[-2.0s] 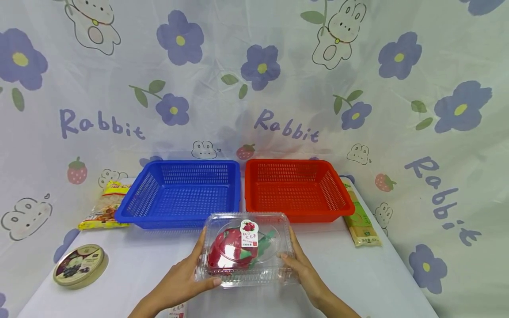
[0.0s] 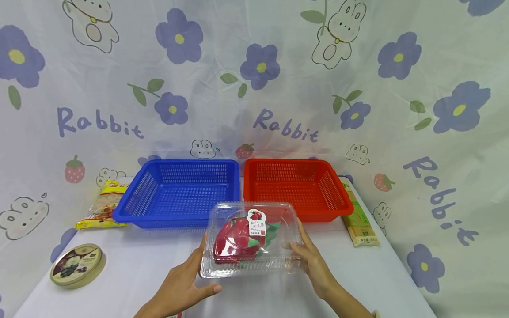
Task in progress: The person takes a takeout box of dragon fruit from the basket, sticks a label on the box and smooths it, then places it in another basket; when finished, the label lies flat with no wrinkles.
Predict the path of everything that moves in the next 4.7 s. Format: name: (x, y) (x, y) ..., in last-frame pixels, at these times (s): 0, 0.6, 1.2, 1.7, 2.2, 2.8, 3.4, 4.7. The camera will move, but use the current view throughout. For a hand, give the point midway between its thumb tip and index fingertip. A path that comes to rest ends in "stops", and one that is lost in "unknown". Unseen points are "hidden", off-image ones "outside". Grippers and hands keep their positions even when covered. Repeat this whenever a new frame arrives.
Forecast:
clear plastic box of dragon fruit: (252, 238) (252, 237) (253, 234) (253, 232) (254, 231) (256, 228) (257, 223) (256, 223)
left hand: (207, 262) (209, 265) (211, 268) (211, 271) (214, 271) (218, 260) (221, 251) (216, 236)
right hand: (292, 231) (291, 228) (292, 224) (291, 223) (293, 222) (294, 220) stops

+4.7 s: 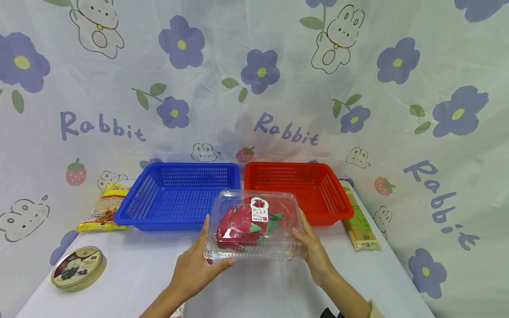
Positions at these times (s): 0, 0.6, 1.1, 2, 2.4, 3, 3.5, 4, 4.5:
clear plastic box of dragon fruit: (256, 225) (260, 217) (265, 211) (270, 205) (273, 202) (275, 198) (277, 196) (279, 195) (282, 192)
left hand: (215, 238) (221, 230) (226, 222) (233, 213) (237, 210) (240, 206) (242, 204) (245, 202) (249, 200)
right hand: (293, 219) (296, 214) (299, 208) (302, 201) (306, 198) (308, 195) (309, 192) (310, 190) (312, 188)

